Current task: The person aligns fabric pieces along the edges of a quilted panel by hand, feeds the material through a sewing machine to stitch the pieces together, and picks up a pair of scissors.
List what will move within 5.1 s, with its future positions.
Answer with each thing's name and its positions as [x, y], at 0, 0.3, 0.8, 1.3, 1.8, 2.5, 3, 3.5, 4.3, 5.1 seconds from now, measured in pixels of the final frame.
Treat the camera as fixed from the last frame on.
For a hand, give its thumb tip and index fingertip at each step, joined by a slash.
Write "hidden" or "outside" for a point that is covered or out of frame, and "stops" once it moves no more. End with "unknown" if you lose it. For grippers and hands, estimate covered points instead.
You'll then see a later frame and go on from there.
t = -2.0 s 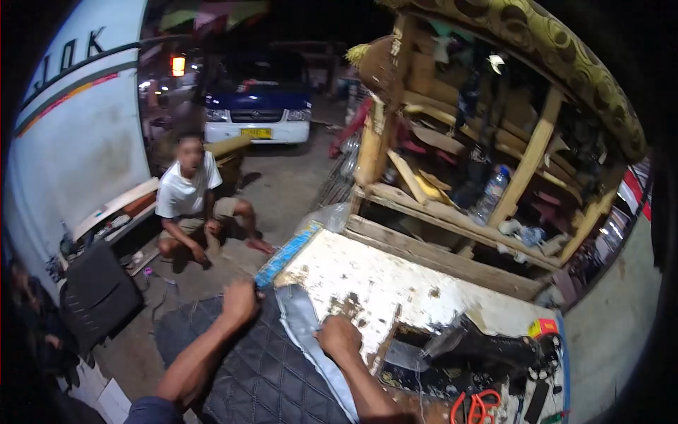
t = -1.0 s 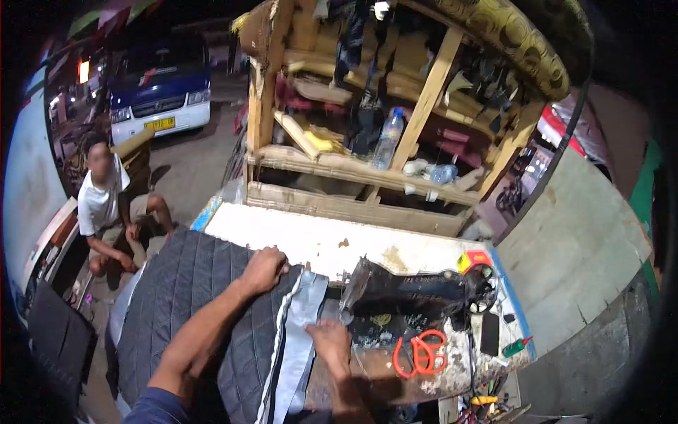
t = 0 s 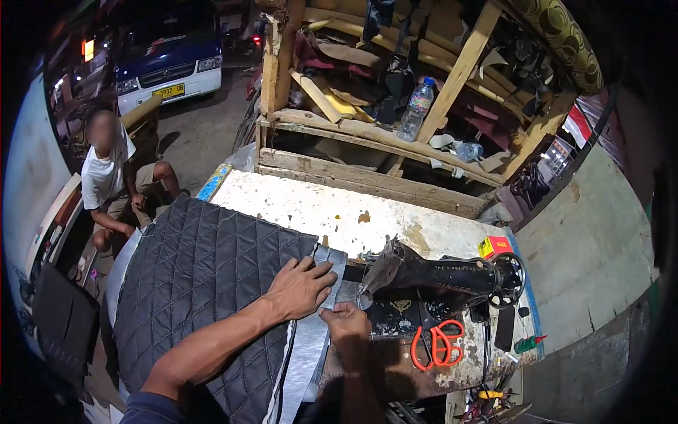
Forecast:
black quilted panel with gray fabric edging: [217, 302] [216, 300] [227, 316] [231, 314] [234, 320] [229, 313] [238, 315] [238, 315] [238, 315] [234, 323]
left hand: [327, 292]/[331, 278] [323, 294]/[331, 278] [341, 324]/[347, 303] [350, 319]/[347, 301] [347, 325]/[343, 305] [346, 320]/[340, 301] [351, 322]/[348, 288] [353, 327]/[351, 288] [351, 326]/[346, 301] [341, 335]/[346, 315]
right hand: [320, 310]/[333, 310] [320, 316]/[328, 323] [330, 344]/[342, 350] [338, 336]/[349, 341] [364, 311]/[372, 305] [367, 245]/[360, 242] [376, 282]/[378, 277] [499, 240]/[509, 250] [525, 279]/[514, 278] [389, 305]/[379, 307]

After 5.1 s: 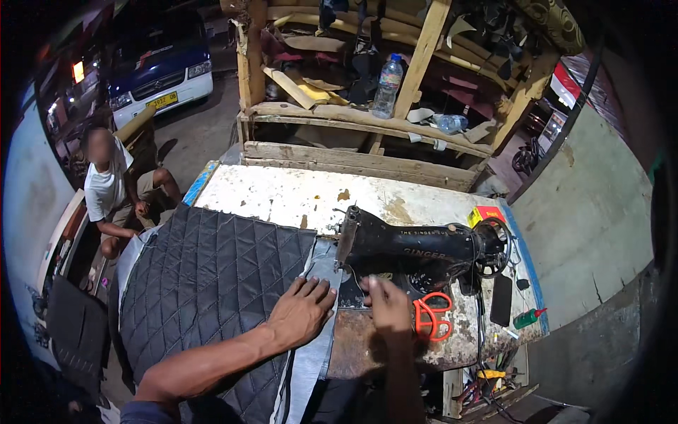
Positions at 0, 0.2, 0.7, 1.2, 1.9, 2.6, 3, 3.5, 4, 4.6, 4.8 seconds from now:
black quilted panel with gray fabric edging: [225, 302] [227, 300] [230, 294] [229, 295] [237, 289] [244, 277] [243, 275] [243, 285] [241, 290] stops
left hand: [328, 312]/[332, 292] [332, 321]/[336, 294] [327, 323]/[334, 296] [328, 314]/[335, 287] [323, 305]/[336, 288] [325, 296]/[337, 282] [324, 290]/[335, 280] [305, 307]/[312, 303] [305, 312]/[327, 305] [305, 321]/[327, 310] [306, 323]/[327, 318]
right hand: [372, 279]/[365, 283] [362, 246]/[356, 251] [371, 228]/[360, 220] [359, 263]/[360, 268] [349, 317]/[350, 311] [338, 323]/[341, 307] [336, 321]/[339, 307] [314, 393]/[308, 371] [316, 384]/[308, 368] stops

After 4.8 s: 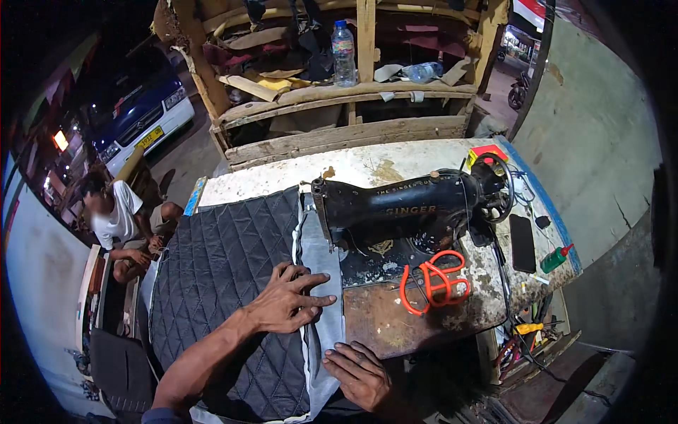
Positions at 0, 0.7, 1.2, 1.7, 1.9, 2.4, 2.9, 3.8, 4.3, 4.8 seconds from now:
black quilted panel with gray fabric edging: [239, 295] [242, 285] [245, 269] [243, 262] [244, 261] [246, 264] [250, 255] [247, 246] [249, 247] [249, 241]
left hand: [311, 312]/[332, 302] [315, 305]/[334, 295] [314, 284]/[333, 275] [317, 271]/[331, 262] [320, 285]/[334, 273] [316, 291]/[332, 276] [319, 280]/[336, 268] [314, 296]/[327, 281] [317, 298]/[331, 282] [319, 282]/[331, 271]
right hand: [336, 376]/[325, 361] [342, 371]/[329, 355] [337, 350]/[325, 334] [339, 343]/[322, 321] [335, 341]/[326, 320] [340, 345]/[328, 323] [342, 337]/[333, 313] [334, 329]/[327, 306] [338, 326]/[334, 307] [342, 316]/[334, 296]

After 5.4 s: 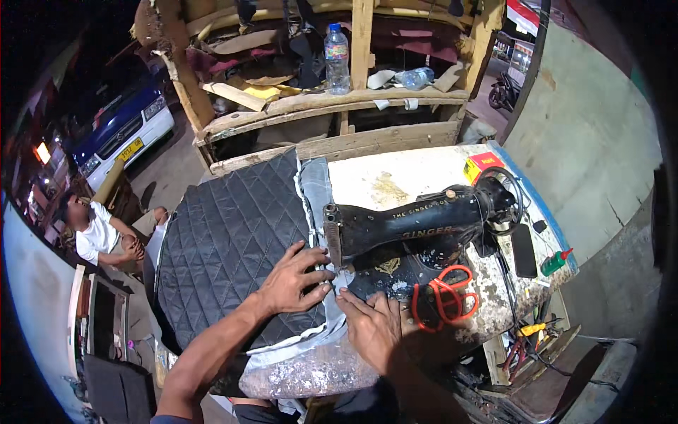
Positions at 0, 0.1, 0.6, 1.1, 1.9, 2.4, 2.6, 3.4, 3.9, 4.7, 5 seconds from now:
left hand: [325, 289]/[332, 277] [327, 290]/[334, 275] [319, 330]/[326, 304] [337, 313]/[326, 305] [333, 325]/[338, 310] [333, 325]/[343, 310] [335, 321]/[344, 306] [334, 299]/[340, 288] [331, 289]/[333, 280] stops
right hand: [353, 317]/[342, 301] [354, 316]/[343, 298] [348, 311]/[340, 293] [358, 325]/[348, 308] [356, 344]/[347, 327] [352, 345]/[344, 329] [350, 341]/[345, 324] [352, 323]/[342, 305] [357, 311]/[344, 295] [357, 307]/[345, 294] [363, 302]/[345, 289]

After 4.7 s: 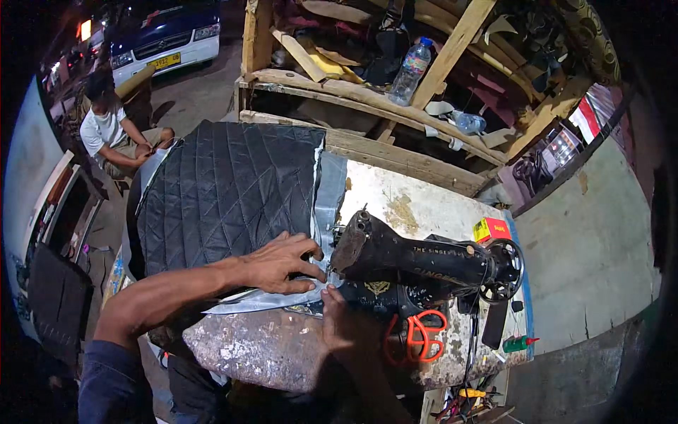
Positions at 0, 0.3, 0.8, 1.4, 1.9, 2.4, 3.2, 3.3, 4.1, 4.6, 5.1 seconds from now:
black quilted panel with gray fabric edging: [235, 209] [232, 209] [233, 207] [232, 208] [235, 206] [232, 207] [227, 210] [227, 210] [230, 212] [200, 246] [197, 252]
right hand: [328, 311]/[322, 294] [335, 308]/[323, 290] [338, 308]/[329, 290] [331, 303]/[330, 297] [341, 311]/[330, 299] [342, 309]/[332, 294] [344, 301]/[329, 279] [344, 301]/[328, 279] [340, 311]/[328, 282] [341, 301]/[334, 278] [339, 307]/[325, 283]

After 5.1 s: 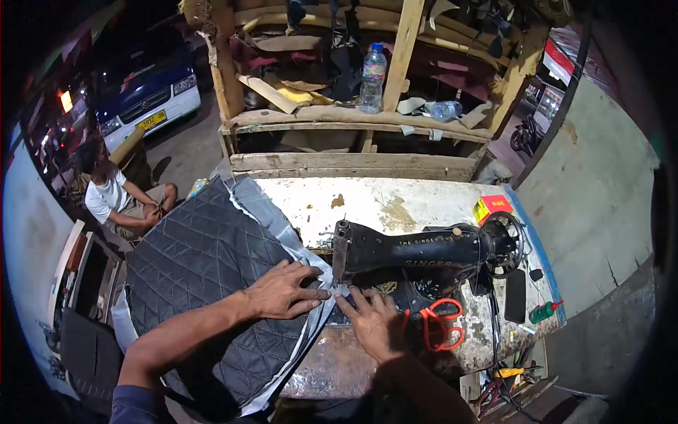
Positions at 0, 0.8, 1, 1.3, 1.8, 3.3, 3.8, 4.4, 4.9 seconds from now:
black quilted panel with gray fabric edging: [217, 288] [210, 288] [210, 289] [217, 287] [215, 308] [227, 312] [226, 314] [232, 324] [230, 325]
right hand: [358, 316]/[339, 296] [353, 305]/[346, 293] [355, 307]/[347, 295] [356, 312]/[349, 298] [358, 310]/[350, 289] [337, 333]/[332, 315] [342, 325]/[337, 309] [335, 341]/[331, 323] [327, 340]/[328, 325]

